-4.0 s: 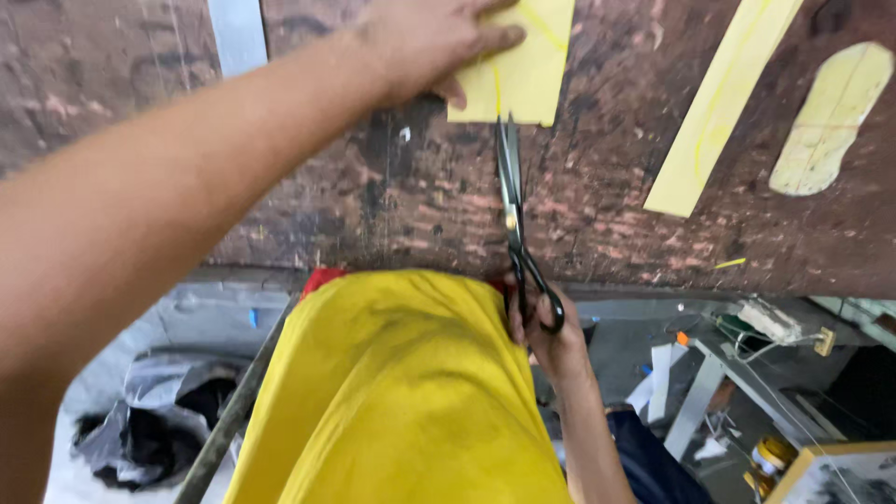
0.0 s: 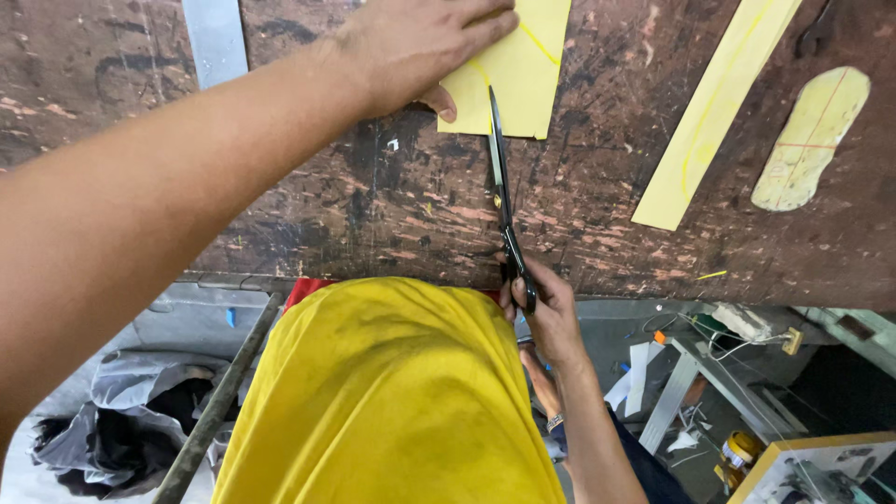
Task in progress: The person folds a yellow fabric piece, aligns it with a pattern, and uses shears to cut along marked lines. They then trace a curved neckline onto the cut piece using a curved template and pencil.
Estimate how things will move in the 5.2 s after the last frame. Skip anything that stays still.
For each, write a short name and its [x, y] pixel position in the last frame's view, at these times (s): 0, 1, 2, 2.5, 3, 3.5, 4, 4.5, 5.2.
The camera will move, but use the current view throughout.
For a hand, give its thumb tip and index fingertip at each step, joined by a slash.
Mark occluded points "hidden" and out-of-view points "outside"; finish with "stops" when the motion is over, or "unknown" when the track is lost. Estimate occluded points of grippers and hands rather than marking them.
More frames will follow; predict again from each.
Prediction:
black tailor's shears: [501, 203] [533, 178] [564, 122] [565, 98] [557, 77] [558, 76] [702, 71] [649, 116] [667, 116]
large folded yellow fabric panel: [515, 63] [525, 26] outside outside outside outside outside [567, 6] [567, 6]
small half-round yellow fabric piece: hidden hidden hidden hidden hidden hidden hidden [460, 173] [471, 204]
left hand: [438, 112]/[511, 7] [435, 112]/[507, 5] [417, 105]/[487, 11] [401, 113]/[470, 12] [395, 111]/[462, 6] [393, 110]/[463, 5] [412, 124]/[472, 31] [460, 177]/[467, 120] [464, 218]/[466, 213]
right hand: [513, 280]/[502, 258] [568, 249]/[551, 231] [645, 184]/[615, 164] [667, 144]/[623, 129] [658, 117]/[616, 96] [661, 109]/[621, 89] [719, 176]/[706, 151] [651, 211]/[683, 180] [493, 250]/[496, 208]

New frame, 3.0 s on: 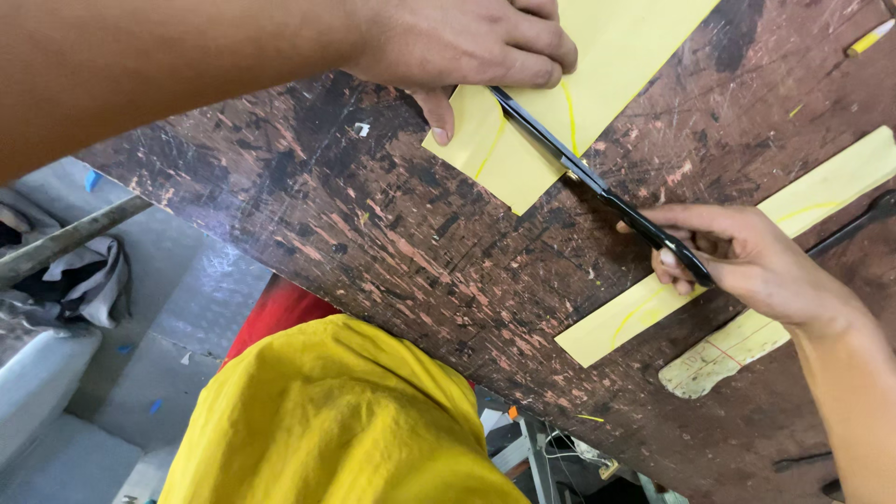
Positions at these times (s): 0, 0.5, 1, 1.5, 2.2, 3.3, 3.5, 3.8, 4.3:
black tailor's shears: [582, 174] [583, 173] [704, 231] [648, 250] [663, 257] stops
large folded yellow fabric panel: [602, 63] [604, 60] [617, 62] [664, 146] stops
small half-round yellow fabric piece: hidden hidden hidden [461, 223] [459, 262] [471, 280] [479, 284] stops
left hand: [430, 139]/[547, 80] [429, 138]/[547, 79] [442, 163]/[544, 107] [466, 235]/[499, 186] [454, 281]/[457, 275] [436, 287]/[443, 260] [438, 281]/[443, 268] [460, 163]/[478, 148] [601, 102]/[653, 107]
right hand: [666, 263]/[634, 223] [669, 256]/[640, 219] [691, 337]/[687, 307] [624, 344]/[662, 328] [475, 333]/[492, 287] [519, 335]/[517, 322] [525, 334]/[522, 321] [557, 335]/[578, 319] [544, 244]/[596, 237]

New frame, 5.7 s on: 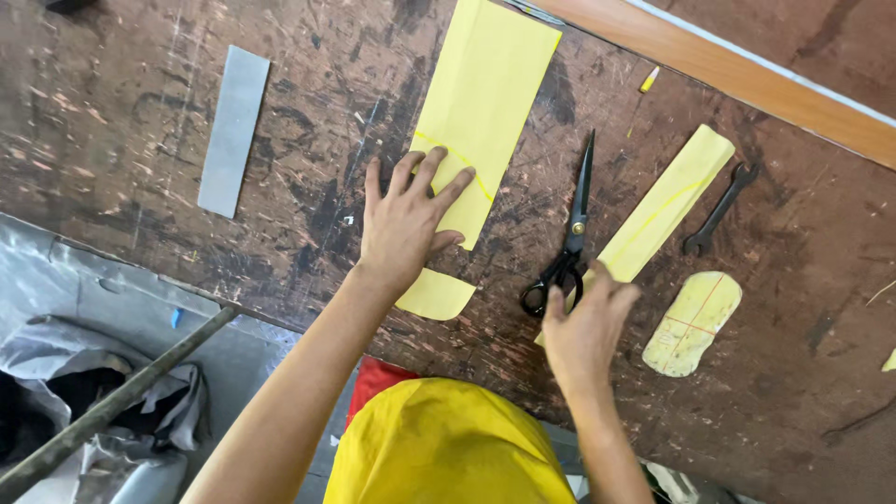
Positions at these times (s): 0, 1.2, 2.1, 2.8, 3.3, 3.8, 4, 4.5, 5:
black tailor's shears: [577, 230] [532, 295] [535, 289] [539, 282] [550, 287] [570, 240] [549, 248] [581, 253] [584, 234]
large folded yellow fabric panel: [483, 112] [465, 111] [479, 120] [486, 116] [492, 121] [497, 135] stops
left hand: [455, 239]/[467, 166] [442, 235]/[444, 158] [445, 230]/[458, 162] [446, 230]/[455, 159] [457, 230]/[458, 149] [467, 224]/[463, 146] stops
right hand: [556, 289]/[598, 261] [554, 354]/[535, 336] [542, 349]/[537, 325] [545, 351]/[541, 326] [576, 345]/[556, 327] [599, 298]/[571, 284] [586, 306]/[563, 288] [635, 309]/[584, 303] [641, 290]/[591, 281]

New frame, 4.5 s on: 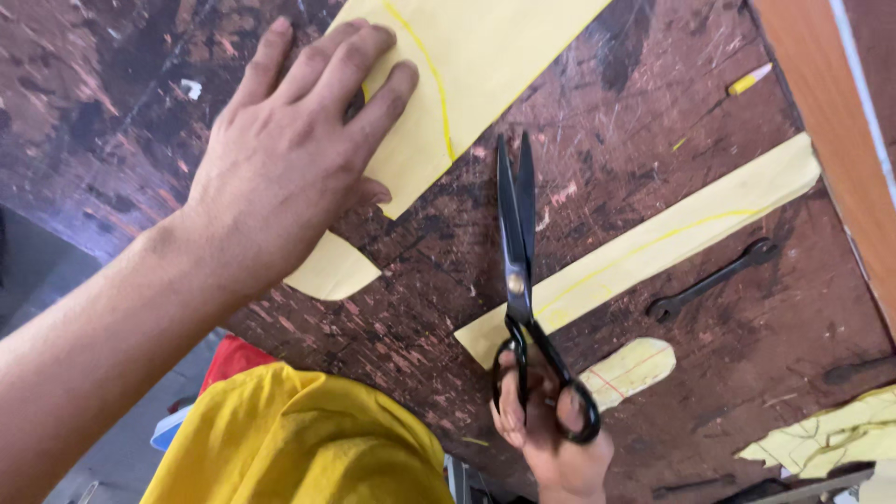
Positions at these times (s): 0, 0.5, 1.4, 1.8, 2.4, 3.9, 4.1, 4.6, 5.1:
black tailor's shears: [517, 284] [529, 262] [471, 280] [462, 283] [459, 282] [470, 262] [474, 264] [487, 260] [503, 264]
large folded yellow fabric panel: [476, 59] [479, 50] [477, 62] [489, 68] [509, 62] [567, 39] [564, 48] [570, 48] [579, 44]
left hand: [376, 200]/[406, 66] [374, 203]/[406, 68] [372, 204]/[397, 67] [370, 206]/[401, 71] [368, 208]/[393, 58] [357, 168]/[405, 74] [356, 170]/[407, 75] [355, 187]/[404, 95] [352, 203]/[411, 114]
right hand: [578, 391]/[506, 356] [594, 368]/[525, 330] [492, 379]/[481, 335] [478, 383]/[471, 339] [469, 382]/[467, 339] [487, 377]/[484, 333] [491, 380]/[489, 336] [508, 382]/[506, 336] [533, 390]/[527, 340]

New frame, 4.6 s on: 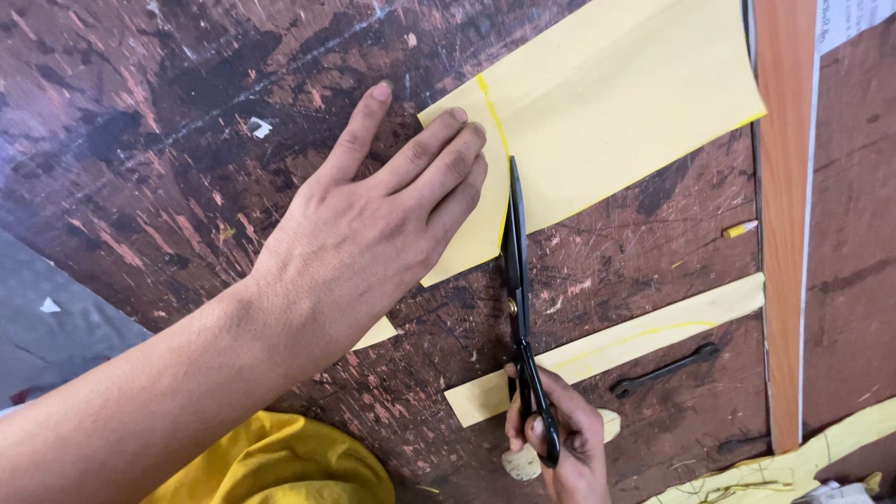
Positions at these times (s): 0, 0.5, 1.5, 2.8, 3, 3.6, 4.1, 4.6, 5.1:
black tailor's shears: [517, 307] [531, 311] [532, 296] [547, 279] [616, 302] [663, 312] [691, 318] stops
large folded yellow fabric panel: [609, 119] [618, 117] [599, 135] [611, 138] [620, 154] stops
C-shaped yellow fabric piece: hidden hidden hidden hidden [465, 226] [489, 279] [472, 289] outside [534, 470]
left hand: [401, 237]/[466, 157] [393, 251]/[469, 173] [396, 269]/[461, 185] [405, 285]/[466, 197] [390, 292]/[456, 209] [453, 253]/[502, 192] [444, 276]/[499, 223] outside outside/[462, 453]
right hand: [529, 419]/[516, 368] [551, 426]/[536, 372] [560, 406]/[547, 353] [581, 384]/[568, 339] [638, 425]/[610, 369] [613, 377]/[646, 351] [611, 429]/[633, 407] outside [607, 446]/[604, 428]

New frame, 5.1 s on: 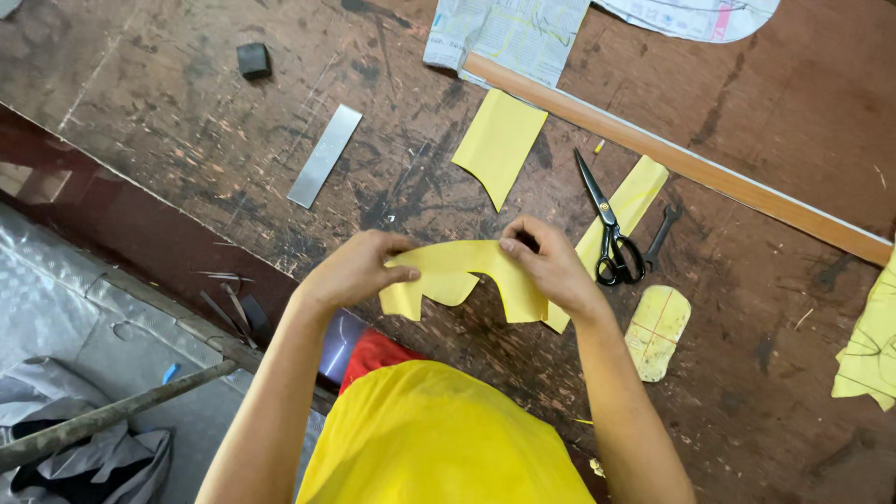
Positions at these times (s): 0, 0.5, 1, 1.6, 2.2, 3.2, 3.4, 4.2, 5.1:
small half-round yellow fabric piece: [448, 288] [448, 288] [458, 288] [465, 227] [441, 241] [432, 253] [435, 251] [435, 252] [430, 245]
C-shaped yellow fabric piece: [459, 259] [398, 201] [378, 243] [397, 275] [402, 273] [410, 280] [412, 277] [413, 275] [418, 270]
left hand: [418, 275]/[420, 252] [378, 248]/[369, 232] [389, 262]/[369, 229] [443, 303]/[390, 258] [416, 273]/[411, 234] [419, 290]/[421, 257] [420, 288]/[421, 257] [420, 287]/[421, 259] [428, 289]/[433, 258]
right hand: [499, 245]/[504, 245] [448, 177]/[449, 145] [455, 295]/[470, 259] [467, 244]/[481, 218] [449, 264]/[449, 240] [441, 290]/[449, 259] [444, 287]/[450, 258] [446, 284]/[452, 254] [454, 276]/[461, 247]

